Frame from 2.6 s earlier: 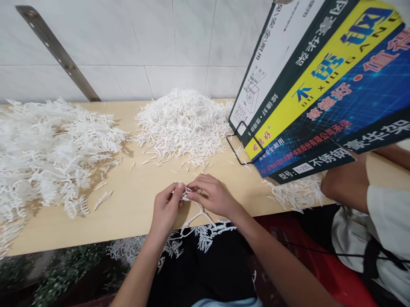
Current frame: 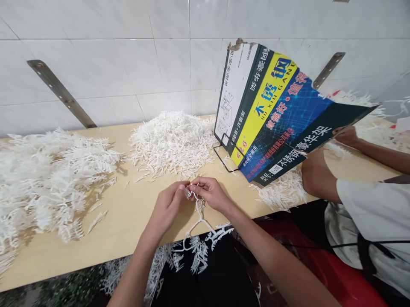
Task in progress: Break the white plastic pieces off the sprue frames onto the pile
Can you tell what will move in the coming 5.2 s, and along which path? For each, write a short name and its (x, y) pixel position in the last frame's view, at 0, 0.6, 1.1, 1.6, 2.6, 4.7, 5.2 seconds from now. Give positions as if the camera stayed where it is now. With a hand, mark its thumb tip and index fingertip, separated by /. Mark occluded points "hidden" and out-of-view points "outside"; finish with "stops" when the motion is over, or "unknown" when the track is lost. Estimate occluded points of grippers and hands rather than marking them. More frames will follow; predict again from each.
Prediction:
branched white plastic sprue frame: (201, 225) (203, 227) (205, 278) (199, 282) (210, 282) hidden (215, 282)
left hand: (183, 184)/(190, 183) (189, 207)/(190, 214) (185, 257)/(191, 264) (171, 292)/outside (189, 183)/(186, 168) unknown
right hand: (188, 187)/(189, 190) (188, 197)/(189, 202) (184, 263)/(195, 262) unknown

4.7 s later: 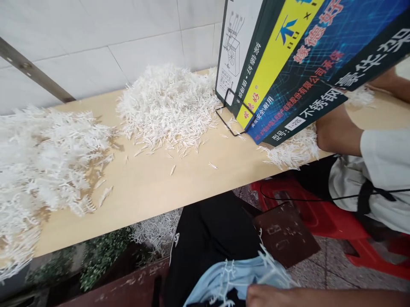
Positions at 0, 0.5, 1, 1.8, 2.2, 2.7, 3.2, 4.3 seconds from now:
white plastic sprig cluster: hidden hidden (163, 222) (198, 171) (195, 170) (195, 172) (193, 175) (195, 177)
small white plastic sprig with stem: hidden hidden (147, 210) (142, 176) (140, 161) (141, 175) stops

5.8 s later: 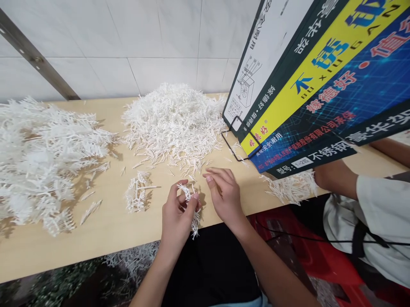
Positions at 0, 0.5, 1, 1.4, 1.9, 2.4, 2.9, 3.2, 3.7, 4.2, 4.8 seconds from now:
white plastic sprig cluster: (190, 205) (195, 194) (192, 196) (194, 198) (192, 201) (196, 201) (193, 201) (199, 200) (197, 202) (181, 204) (175, 205)
left hand: (197, 193)/(188, 184) (201, 195)/(193, 192) (199, 196)/(200, 195) (199, 198)/(201, 201) (198, 197)/(201, 201) (200, 198)/(203, 202) (202, 194)/(201, 196) (203, 197)/(206, 201) (203, 197)/(206, 201) (178, 187)/(183, 190) (159, 188)/(175, 187)
right hand: (209, 177)/(201, 174) (204, 186)/(205, 191) (201, 189)/(202, 195) (205, 181)/(205, 192) (200, 185)/(202, 196) (211, 172)/(207, 168) (201, 187)/(202, 195) (228, 166)/(223, 174) (224, 168)/(216, 175) (210, 199)/(207, 181) (182, 151)/(180, 131)

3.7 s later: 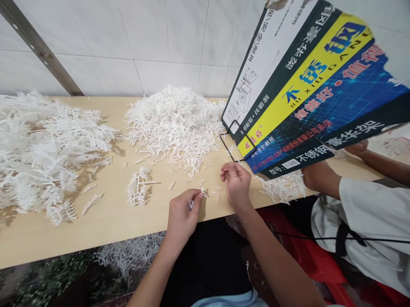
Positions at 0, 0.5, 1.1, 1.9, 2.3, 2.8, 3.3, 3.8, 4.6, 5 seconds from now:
white plastic sprig cluster: (196, 198) (182, 198) (177, 198) (196, 185) (202, 181) (198, 183) (206, 190) (208, 177) (207, 179) (206, 182)
left hand: (202, 193)/(204, 197) (179, 182)/(183, 186) (163, 181)/(176, 183) (194, 189)/(191, 179) (201, 191)/(203, 188) (195, 190)/(197, 197) (203, 199)/(197, 212) (191, 182)/(181, 166) (201, 188)/(203, 181) (202, 191)/(199, 189)
right hand: (222, 167)/(215, 174) (208, 195)/(206, 178) (184, 150)/(182, 132) (193, 189)/(192, 189) (199, 183)/(200, 183) (195, 187)/(196, 190) (203, 196)/(203, 202) (204, 179)/(203, 178) (198, 184)/(201, 184) (198, 187)/(202, 184)

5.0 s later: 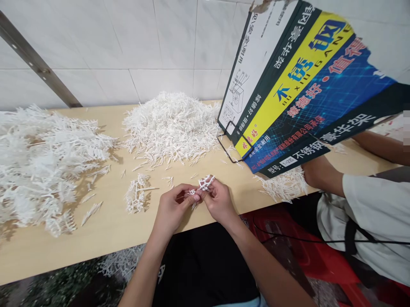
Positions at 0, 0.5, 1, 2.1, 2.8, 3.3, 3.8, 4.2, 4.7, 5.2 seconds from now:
white plastic sprig cluster: (203, 185) (202, 188) (196, 188) (204, 183) (206, 179) (229, 171) (203, 179) (206, 179) (216, 169) (218, 170)
left hand: (199, 194)/(197, 192) (197, 193)/(196, 186) (189, 199)/(193, 201) (200, 197)/(200, 205) (199, 193)/(201, 195) (193, 192)/(194, 200) (194, 190)/(198, 192) (195, 193)/(199, 198) (189, 187)/(190, 174) (197, 192)/(198, 194)
right hand: (196, 190)/(200, 187) (196, 191)/(199, 189) (193, 196)/(194, 196) (197, 188)/(202, 191) (198, 188)/(202, 185) (214, 173)/(219, 175) (196, 188)/(196, 189) (198, 186)/(201, 189) (209, 173)/(210, 175) (209, 175)/(209, 179)

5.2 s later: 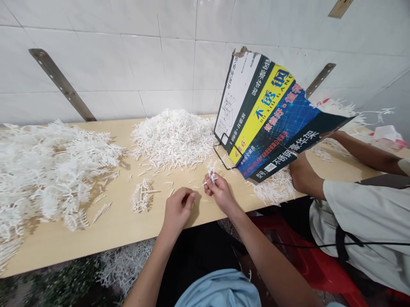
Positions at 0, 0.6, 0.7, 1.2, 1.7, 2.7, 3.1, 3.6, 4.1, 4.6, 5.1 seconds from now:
white plastic sprig cluster: (211, 175) (201, 184) (201, 184) (198, 181) (202, 189) (211, 175) (209, 173) (201, 181) (210, 174) (224, 168) (219, 170)
left hand: (194, 194)/(195, 196) (199, 196)/(197, 205) (199, 197)/(197, 206) (190, 194)/(194, 198) (197, 198)/(198, 205) (189, 186)/(188, 188) (185, 181)/(183, 188) (196, 197)/(200, 195) (146, 236)/(148, 233) (207, 199)/(210, 182) (177, 229)/(180, 209)
right hand: (203, 179)/(204, 183) (196, 190)/(200, 194) (197, 188)/(201, 193) (194, 189)/(191, 190) (200, 192)/(204, 199) (204, 177)/(198, 184) (204, 178)/(198, 185) (198, 188)/(200, 200) (205, 179)/(200, 189) (217, 173)/(211, 182) (213, 175)/(208, 184)

